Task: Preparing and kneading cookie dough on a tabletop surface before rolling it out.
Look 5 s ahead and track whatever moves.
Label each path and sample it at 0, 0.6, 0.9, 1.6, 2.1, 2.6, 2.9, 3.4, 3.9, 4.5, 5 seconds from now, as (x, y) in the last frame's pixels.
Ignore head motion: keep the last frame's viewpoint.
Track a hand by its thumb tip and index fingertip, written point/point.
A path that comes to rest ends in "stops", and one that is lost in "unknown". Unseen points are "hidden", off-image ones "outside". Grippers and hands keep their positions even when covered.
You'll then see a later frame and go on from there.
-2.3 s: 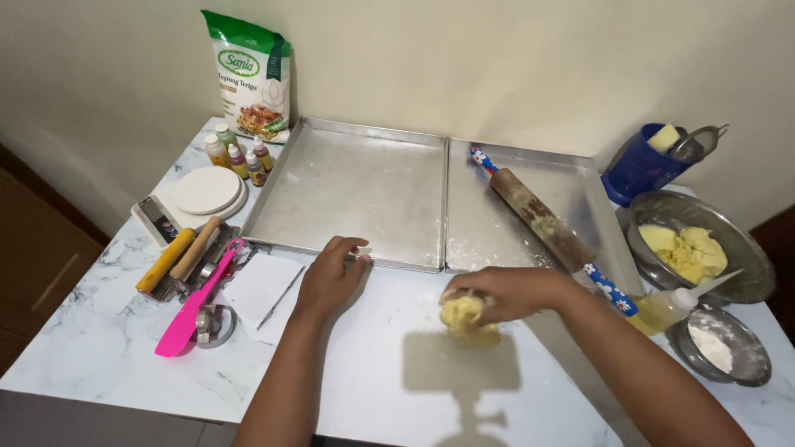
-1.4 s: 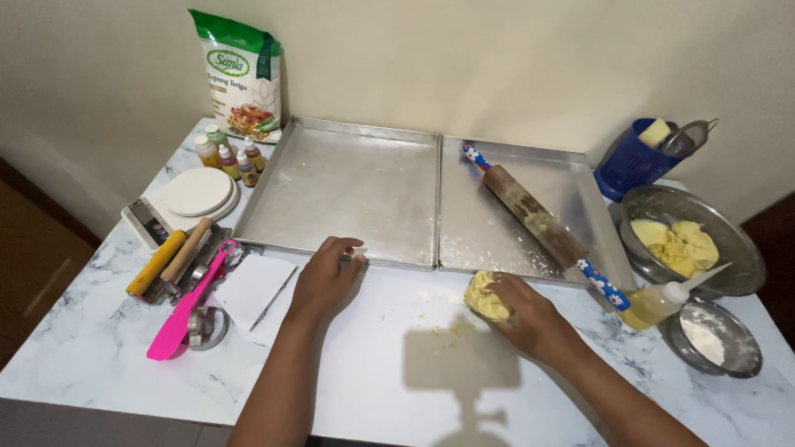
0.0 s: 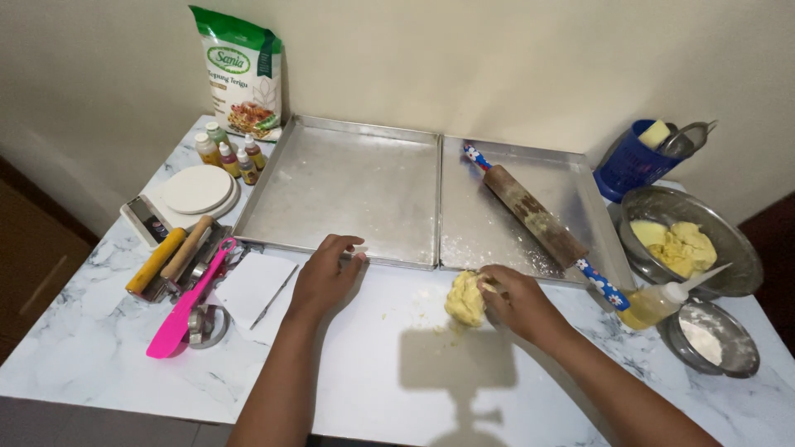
small lump of yellow cookie dough: (466, 299) (458, 302) (451, 314) (464, 289) (434, 308) (418, 298) (435, 321) (451, 313) (442, 310) (443, 307) (438, 312)
right hand: (480, 291)/(479, 276) (468, 320)/(470, 283) (461, 338)/(456, 292) (468, 312)/(467, 275) (449, 330)/(444, 297) (438, 310)/(427, 282) (443, 339)/(441, 309) (462, 335)/(462, 301) (456, 317)/(437, 297) (464, 307)/(428, 285) (441, 297)/(427, 291)

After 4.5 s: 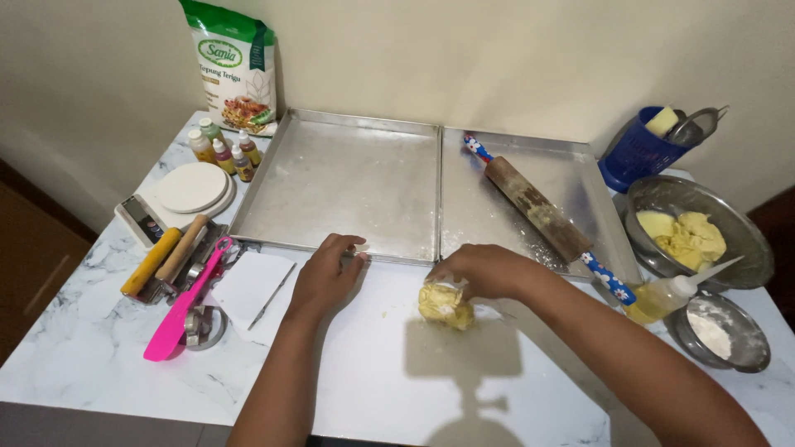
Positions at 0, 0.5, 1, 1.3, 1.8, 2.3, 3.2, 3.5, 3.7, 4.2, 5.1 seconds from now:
right hand: (466, 305)/(430, 283) (443, 295)/(429, 289) (431, 291)/(425, 290) (440, 309)/(422, 292) (439, 328)/(400, 303) (460, 334)/(428, 318) (443, 295)/(432, 298) (439, 300)/(420, 296) (440, 306)/(413, 274) (431, 330)/(444, 273) (442, 323)/(440, 281)

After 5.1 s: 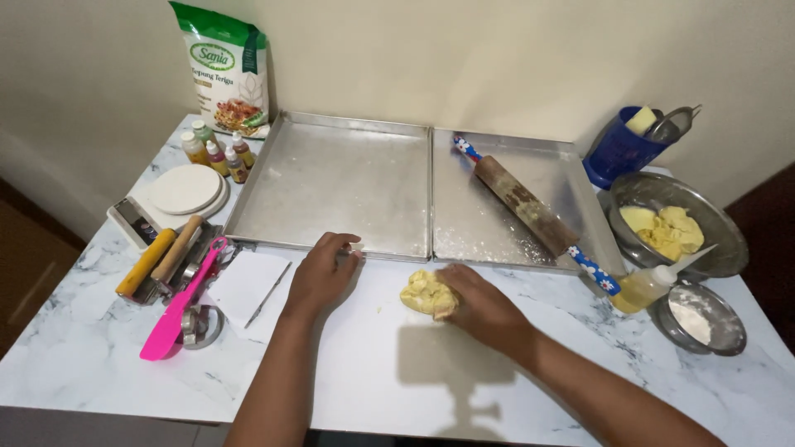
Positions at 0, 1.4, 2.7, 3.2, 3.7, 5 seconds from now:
small lump of yellow cookie dough: (427, 294) (435, 303) (430, 299) (439, 306) (432, 306) (427, 307)
right hand: (436, 315)/(434, 274) (441, 330)/(424, 296) (448, 327)/(422, 307) (446, 300)/(445, 279) (444, 320)/(433, 292) (436, 318)/(436, 300)

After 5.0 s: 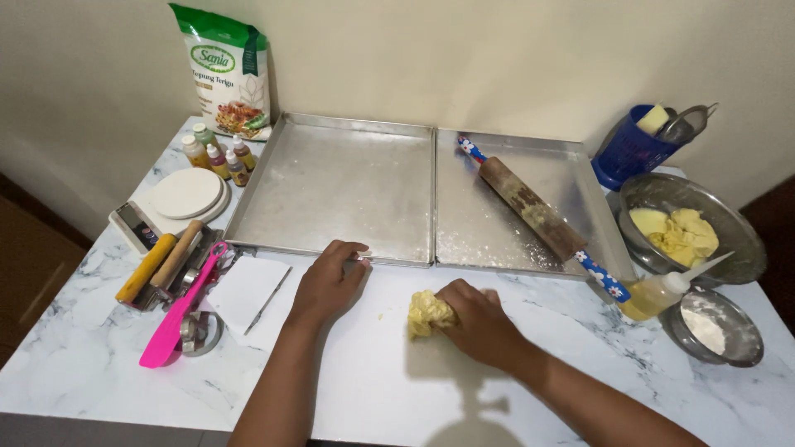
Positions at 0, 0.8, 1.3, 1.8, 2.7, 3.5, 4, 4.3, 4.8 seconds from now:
small lump of yellow cookie dough: (430, 314) (432, 315) (416, 324) (419, 324) (465, 308) (462, 325) (431, 316) (445, 311) (443, 315)
right hand: (439, 326)/(439, 307) (430, 309)/(419, 297) (416, 297)/(414, 304) (418, 306)/(400, 302) (478, 317)/(448, 300) (478, 327)/(443, 315) (444, 307)/(425, 301) (463, 322)/(433, 291) (456, 313)/(446, 298)

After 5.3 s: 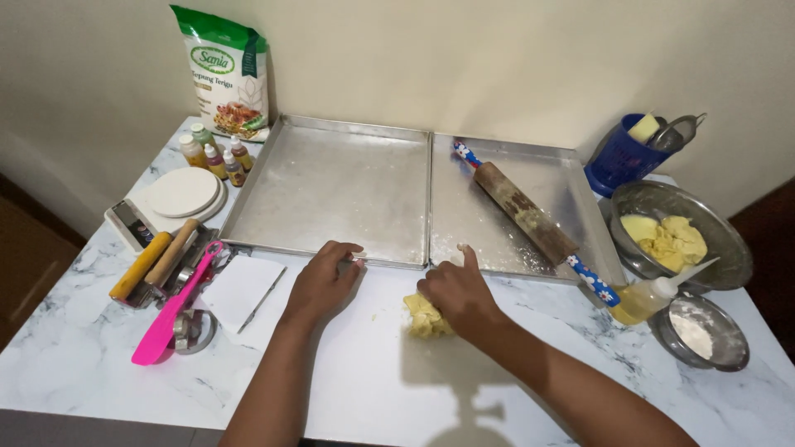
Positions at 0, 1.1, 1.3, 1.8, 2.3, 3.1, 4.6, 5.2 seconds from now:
right hand: (443, 293)/(438, 302) (432, 344)/(421, 314) (442, 331)/(416, 308) (442, 328)/(436, 299) (431, 339)/(419, 300) (458, 331)/(426, 293) (449, 302)/(434, 310) (460, 324)/(428, 307)

